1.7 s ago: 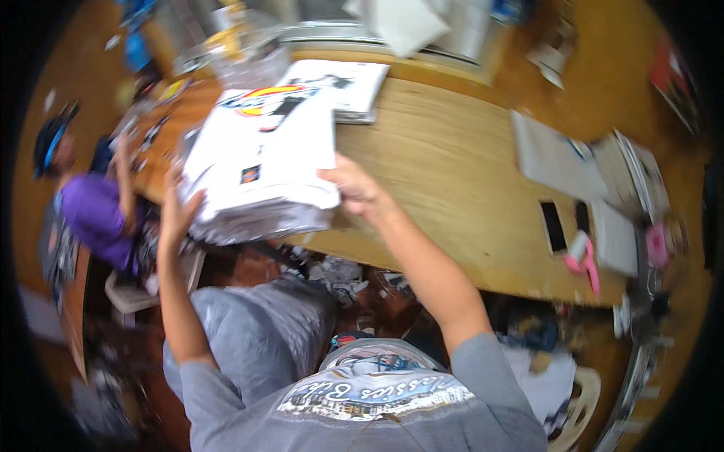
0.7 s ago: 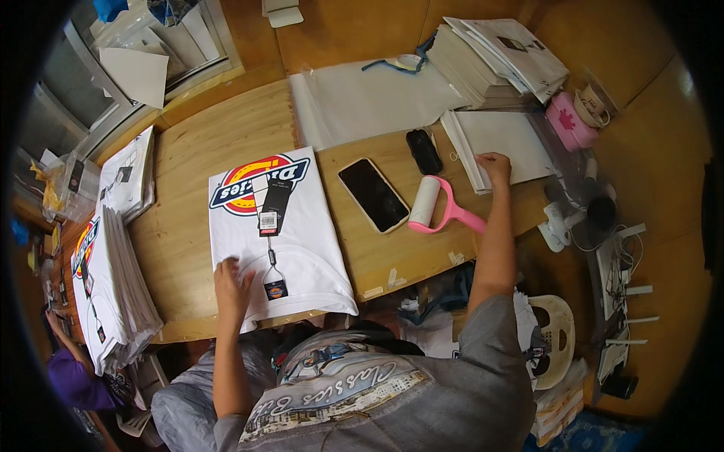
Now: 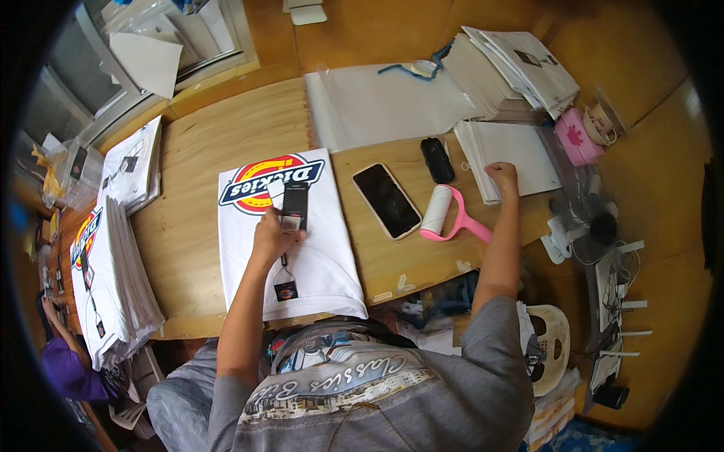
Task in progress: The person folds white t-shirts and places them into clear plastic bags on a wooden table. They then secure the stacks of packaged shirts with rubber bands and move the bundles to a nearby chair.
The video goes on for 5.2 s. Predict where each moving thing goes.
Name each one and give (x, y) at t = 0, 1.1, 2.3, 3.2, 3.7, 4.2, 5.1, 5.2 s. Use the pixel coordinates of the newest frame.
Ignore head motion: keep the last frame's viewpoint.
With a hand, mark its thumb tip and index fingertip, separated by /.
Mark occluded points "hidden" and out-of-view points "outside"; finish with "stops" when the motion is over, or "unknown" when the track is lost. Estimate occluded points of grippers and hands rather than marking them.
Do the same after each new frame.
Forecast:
white Dickies t-shirt: (288, 235) (269, 251) (276, 245) (277, 251) stops
translucent paper sheet: (509, 158) (293, 143) (275, 170) (270, 185) (282, 178) (288, 183) (270, 181) (272, 180)
left hand: (302, 236)/(278, 215) (265, 246)/(261, 227) (252, 238)/(245, 213) (223, 202)/(213, 188) (253, 147)/(249, 156) (253, 147)/(247, 143) (249, 230)/(248, 212) (252, 229)/(250, 210)
right hand: (485, 169)/(488, 169) (289, 223)/(286, 218) (325, 228)/(311, 224) (325, 238)/(312, 235) (323, 238)/(313, 235) unknown

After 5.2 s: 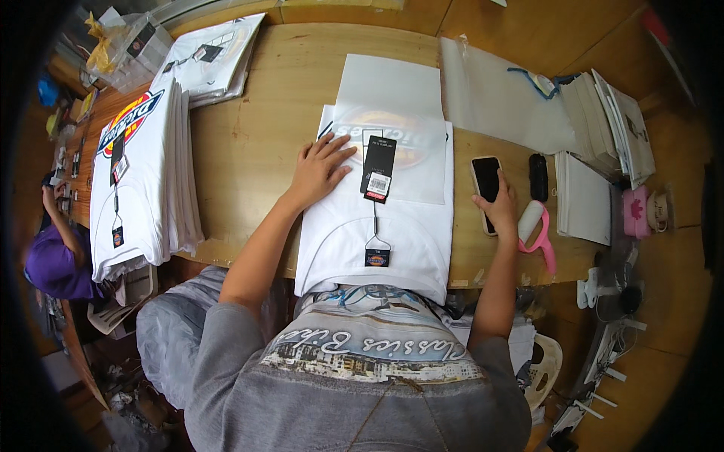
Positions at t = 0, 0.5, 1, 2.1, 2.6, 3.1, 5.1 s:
translucent paper sheet: (390, 129) (386, 119) (387, 114) (385, 146) (384, 144) (378, 144) (375, 140)
black smartphone in pale case: (490, 192) (385, 167) (382, 182) stops
clear plastic bag: hidden hidden hidden hidden hidden (504, 106) (539, 78)
left hand: (348, 170)/(353, 150) (344, 168)/(349, 152) (376, 119)/(378, 112) (304, 186)/(303, 187) (312, 187)/(306, 182) (296, 191)/(278, 167) (337, 224)/(342, 205)
right hand: (475, 196)/(499, 167) (404, 194)/(387, 141) (400, 129)/(394, 116) (450, 195)/(449, 192) (443, 191)/(443, 189) (433, 198)/(438, 182) (592, 107)/(588, 107)

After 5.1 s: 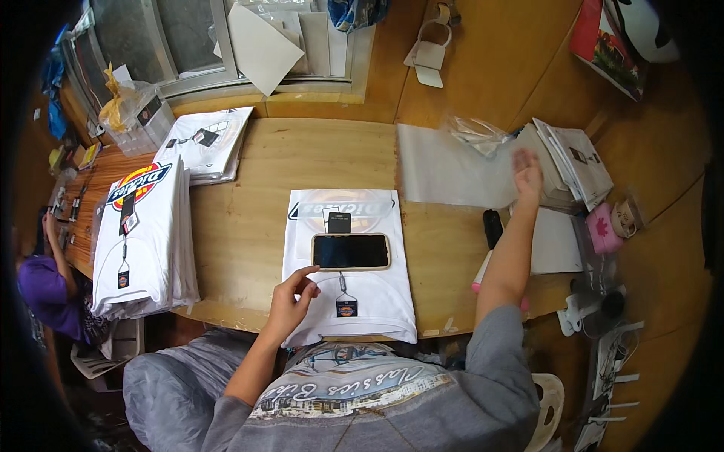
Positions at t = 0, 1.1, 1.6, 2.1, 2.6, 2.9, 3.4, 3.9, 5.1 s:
black smartphone in pale case: (351, 252) (351, 252) (351, 252) (351, 252) (351, 252) (351, 252) (351, 252) (360, 250) (458, 233)
clear plastic bag: (475, 141) (271, 154) (283, 144) (292, 120) (336, 143) (337, 158) (335, 182) (339, 198) (340, 264)
left hand: (314, 285)/(317, 269) (241, 97)/(241, 78) (224, 117)/(237, 67) (210, 56)/(189, 28) (288, 178)/(290, 177) (289, 187)/(290, 184) (285, 223)/(286, 222) (289, 224)/(286, 223) (280, 333)/(281, 331)
right hand: (530, 151)/(527, 152) (413, 143)/(426, 126) (381, 96)/(364, 87) (437, 73)/(423, 71) (396, 174)/(397, 171) (395, 185)/(400, 181) (399, 224)/(406, 214) (372, 270)/(370, 235) (414, 335)/(416, 334)

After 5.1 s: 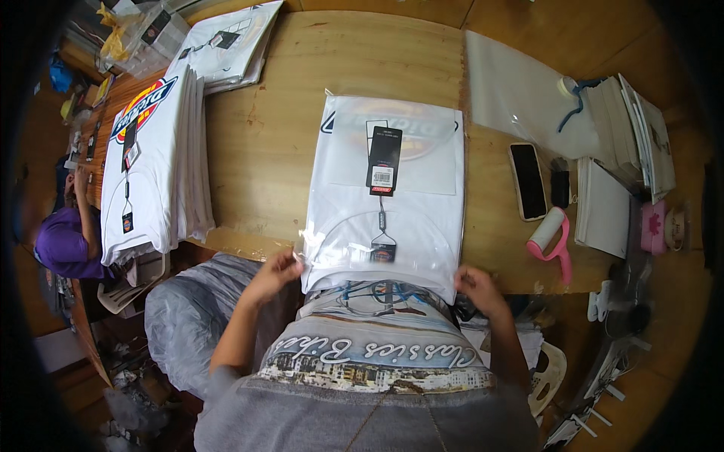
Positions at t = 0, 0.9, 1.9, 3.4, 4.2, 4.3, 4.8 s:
white Dickies t-shirt: (385, 194) (358, 196) (400, 126) stops
translucent paper sheet: (394, 147) (297, 218) (403, 72) (403, 72) (408, 80) stops
clear plastic bag: (385, 192) (363, 189) (404, 121) (405, 135) (401, 122) stops
left hand: (303, 267)/(306, 263) (394, 121)/(384, 100) (313, 183)/(322, 167) (313, 205)/(317, 186) (320, 179)/(319, 179) (320, 168)/(318, 173) (323, 156)/(317, 155)
right hand: (453, 285)/(455, 285) (435, 250)/(446, 226) (487, 208)/(482, 201) (515, 354)/(515, 356) (480, 199)/(477, 201) (482, 186)/(480, 189) (477, 173)/(480, 173)

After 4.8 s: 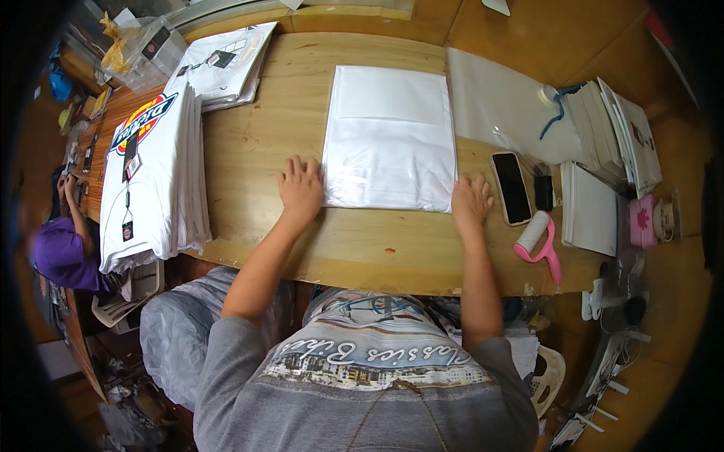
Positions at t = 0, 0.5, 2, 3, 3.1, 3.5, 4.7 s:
white Dickies t-shirt: (390, 140) (390, 138) (389, 209) (377, 168) (402, 154) (521, 108) (521, 108)
translucent paper sheet: (391, 95) (390, 95) (380, 266) (324, 195) (349, 179) (496, 99) (496, 99)
clear plastic bag: (390, 140) (389, 138) (388, 213) (377, 167) (401, 154) (521, 108) (521, 108)
left hand: (314, 172)/(308, 171) (350, 206)/(340, 177) (402, 163)/(394, 136) (368, 139)/(361, 107) (354, 138)/(344, 105) (135, 231)/(116, 210) (119, 246)/(112, 251)
right hand: (461, 183)/(464, 183) (382, 212)/(393, 188) (410, 154)/(426, 135) (448, 168)/(441, 151) (480, 158)/(474, 139) (593, 88)/(603, 80) (169, 131)/(169, 132)

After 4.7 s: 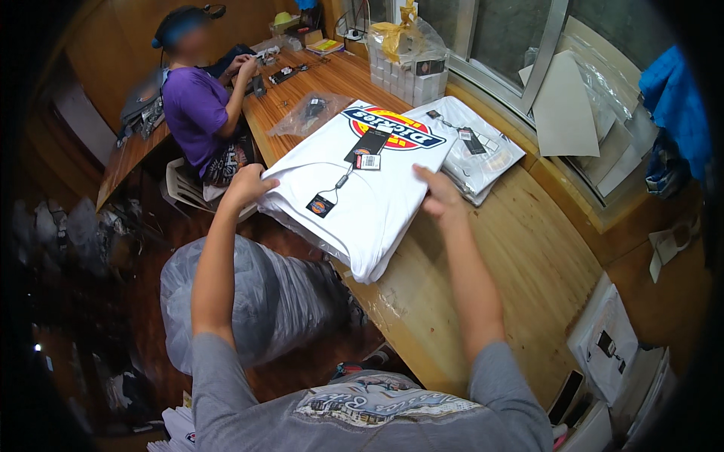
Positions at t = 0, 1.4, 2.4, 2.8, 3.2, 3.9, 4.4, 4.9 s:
white Dickies t-shirt: (356, 181) (492, 357) (490, 355) (492, 366) (480, 360) stops
translucent paper sheet: hidden (587, 450) (584, 449) (591, 317) (544, 300) (542, 308) (550, 314) (545, 313)
black smartphone in pale case: (566, 395) (566, 395) (566, 395) (566, 395) (566, 395) (566, 395) (566, 395) (569, 374)
left hand: (274, 184)/(261, 177) (477, 344)/(480, 320) (505, 323)/(497, 323) (504, 378)/(513, 365) (500, 332)/(502, 315) (504, 332)/(516, 318) (501, 329)/(513, 317) (487, 321)/(508, 313)
right hand: (414, 166)/(407, 163) (575, 435)/(574, 438) (588, 422)/(588, 424) (520, 348)/(524, 334) (512, 352)/(519, 345) (531, 347)/(548, 339) (545, 390)/(571, 385) (550, 382)/(582, 370)

